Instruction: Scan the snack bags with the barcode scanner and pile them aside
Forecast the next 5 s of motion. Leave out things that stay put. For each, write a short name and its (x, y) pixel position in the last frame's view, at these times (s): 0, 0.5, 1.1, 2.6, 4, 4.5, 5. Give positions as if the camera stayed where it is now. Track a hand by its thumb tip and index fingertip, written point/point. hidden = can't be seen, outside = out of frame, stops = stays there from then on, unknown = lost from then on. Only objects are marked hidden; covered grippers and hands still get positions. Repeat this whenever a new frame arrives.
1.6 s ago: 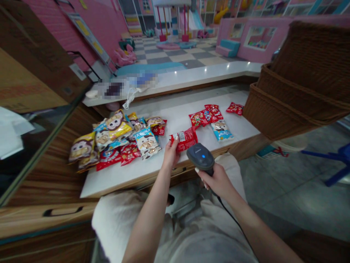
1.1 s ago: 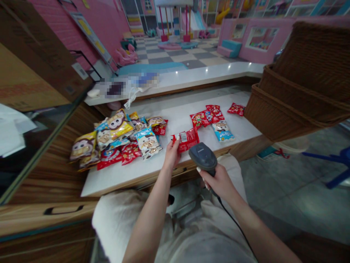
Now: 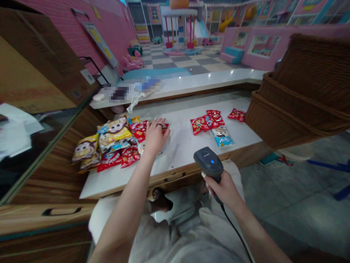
black barcode scanner: (209, 162) (222, 161) (207, 164) (203, 164) (228, 165) (219, 165) (207, 165)
red snack bag: (199, 125) (200, 122) (183, 140) (109, 124) (99, 134) stops
blue and white snack bag: (222, 137) (222, 137) (222, 137) (222, 137) (226, 137) (197, 140) (183, 142)
left hand: (172, 129)/(167, 121) (207, 130)/(205, 120) (171, 136)/(177, 138) (104, 130)/(103, 123) (230, 149)/(227, 134) (198, 145)/(197, 135) (172, 137)/(172, 145)
right hand: (201, 175)/(208, 182) (214, 173)/(220, 179) (201, 178)/(207, 184) (197, 179)/(203, 187) (220, 178)/(227, 187) (212, 180)/(218, 185) (201, 179)/(206, 183)

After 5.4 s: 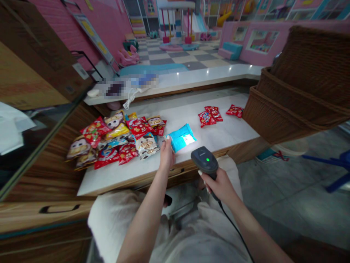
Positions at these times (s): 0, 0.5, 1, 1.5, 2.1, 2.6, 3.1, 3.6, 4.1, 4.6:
black barcode scanner: (205, 161) (206, 160) (204, 161) (211, 157) (223, 157) (208, 160) (202, 157) (203, 158) (207, 155) (211, 154)
blue and white snack bag: (182, 137) (174, 132) (124, 118) (128, 119) stops
red snack bag: (205, 118) (205, 118) (205, 118) (205, 118) (207, 117) (183, 137) (185, 138) (186, 138) (170, 112) (152, 117)
left hand: (169, 134)/(169, 143) (163, 132)/(166, 133) (145, 124)/(134, 117) (188, 128)/(185, 116) (209, 123)/(208, 112) (174, 134)/(177, 133) (177, 135)/(180, 136) (177, 134)/(180, 136) (170, 119)/(170, 111) (174, 121)/(169, 111)
right hand: (200, 173)/(205, 179) (200, 174)/(206, 180) (196, 173)/(204, 181) (204, 170)/(210, 176) (216, 168)/(221, 174) (202, 173)/(207, 178) (197, 171)/(202, 175) (197, 171)/(202, 175) (201, 169)/(206, 173) (205, 167)/(211, 173)

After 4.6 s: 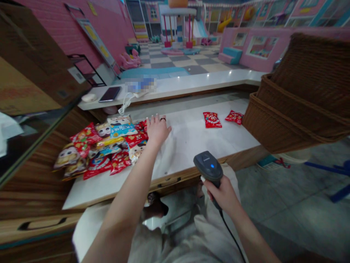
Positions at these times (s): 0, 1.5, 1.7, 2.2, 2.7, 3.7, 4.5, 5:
black barcode scanner: (209, 167) (204, 173) (203, 173) (204, 173) (207, 172) (224, 168) (241, 167) (212, 173)
red snack bag with white lettering: (212, 120) (180, 144) (180, 145) (180, 145) (171, 132) (146, 123) stops
red snack bag: (234, 117) (234, 117) (234, 117) (234, 117) (234, 117) (234, 117) (230, 116) (181, 141)
left hand: (171, 128)/(166, 117) (166, 142)/(172, 141) (166, 141)/(172, 141) (166, 142)/(173, 141) (167, 132)/(166, 130) (210, 132)/(210, 119) (227, 122)/(230, 116) (174, 140)/(176, 140)
right hand: (202, 181)/(208, 187) (198, 187)/(203, 191) (197, 188)/(202, 193) (198, 189)/(203, 193) (200, 187)/(206, 193) (216, 179)/(222, 187) (232, 175)/(237, 184) (204, 187)/(209, 192)

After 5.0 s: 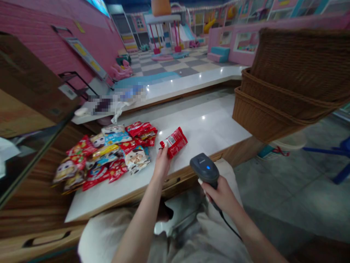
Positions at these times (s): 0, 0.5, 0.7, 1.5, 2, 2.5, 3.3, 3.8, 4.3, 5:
black barcode scanner: (205, 169) (190, 168) (190, 169) (190, 171) (188, 172) (185, 173) (190, 172) (192, 171) (188, 189) (192, 189)
red snack bag: (174, 142) (170, 146) (169, 147) (168, 150) (168, 153) (167, 153) (166, 151) (155, 146) (150, 150) (150, 150)
left hand: (167, 142)/(170, 142) (162, 146)/(166, 145) (161, 145)/(167, 145) (163, 147)/(166, 148) (164, 149)/(165, 147) (162, 148)/(167, 145) (163, 149)/(164, 144) (169, 154)/(167, 145) (163, 176)/(165, 184) (128, 178)/(120, 174)
right hand: (199, 183)/(205, 187) (184, 186)/(191, 190) (183, 186)/(191, 192) (182, 187)/(193, 196) (180, 189)/(190, 195) (179, 189)/(187, 193) (182, 188)/(190, 192) (185, 187)/(194, 192) (182, 204)/(191, 206) (183, 205)/(195, 209)

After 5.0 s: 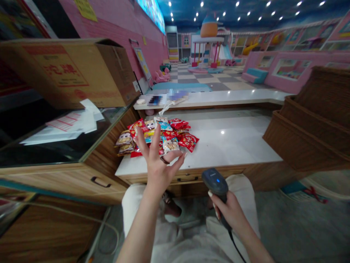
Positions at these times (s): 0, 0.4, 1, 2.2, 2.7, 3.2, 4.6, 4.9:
black barcode scanner: (215, 183) (218, 181) (224, 179) (214, 168) (213, 169) (210, 168) (241, 171) (236, 170)
red snack bag: (188, 141) (188, 141) (193, 141) (197, 150) (197, 150) (197, 149) (230, 136) (231, 137)
left hand: (179, 151)/(177, 146) (179, 155)/(180, 152) (191, 145)/(196, 141) (191, 150)/(190, 151) (194, 148)/(191, 149) (190, 146)/(189, 150) (236, 148)/(234, 136) (215, 137)/(218, 128)
right hand: (207, 192)/(214, 201) (209, 191)/(216, 201) (216, 189)/(222, 198) (207, 179)/(212, 186) (207, 181)/(212, 187) (204, 179)/(208, 186) (231, 180)/(236, 190) (227, 179)/(232, 190)

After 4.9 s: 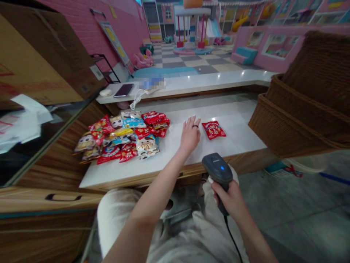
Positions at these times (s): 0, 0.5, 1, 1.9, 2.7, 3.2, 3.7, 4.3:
black barcode scanner: (218, 169) (209, 171) (204, 172) (198, 172) (219, 170) (208, 170) (208, 171) (200, 170)
red snack bag: (159, 121) (159, 121) (159, 121) (159, 121) (159, 121) (159, 119) (180, 131) (183, 145)
red snack bag with white lettering: (154, 118) (156, 118) (162, 126) (175, 145) (217, 127) (214, 130) stops
left hand: (197, 131)/(201, 120) (164, 117)/(161, 117) unknown
right hand: (207, 182)/(213, 191) (199, 185)/(207, 193) (195, 186)/(203, 194) (191, 186)/(197, 190) (209, 183)/(215, 192) (199, 184)/(206, 191) (199, 185)/(205, 192) (191, 185)/(199, 192)

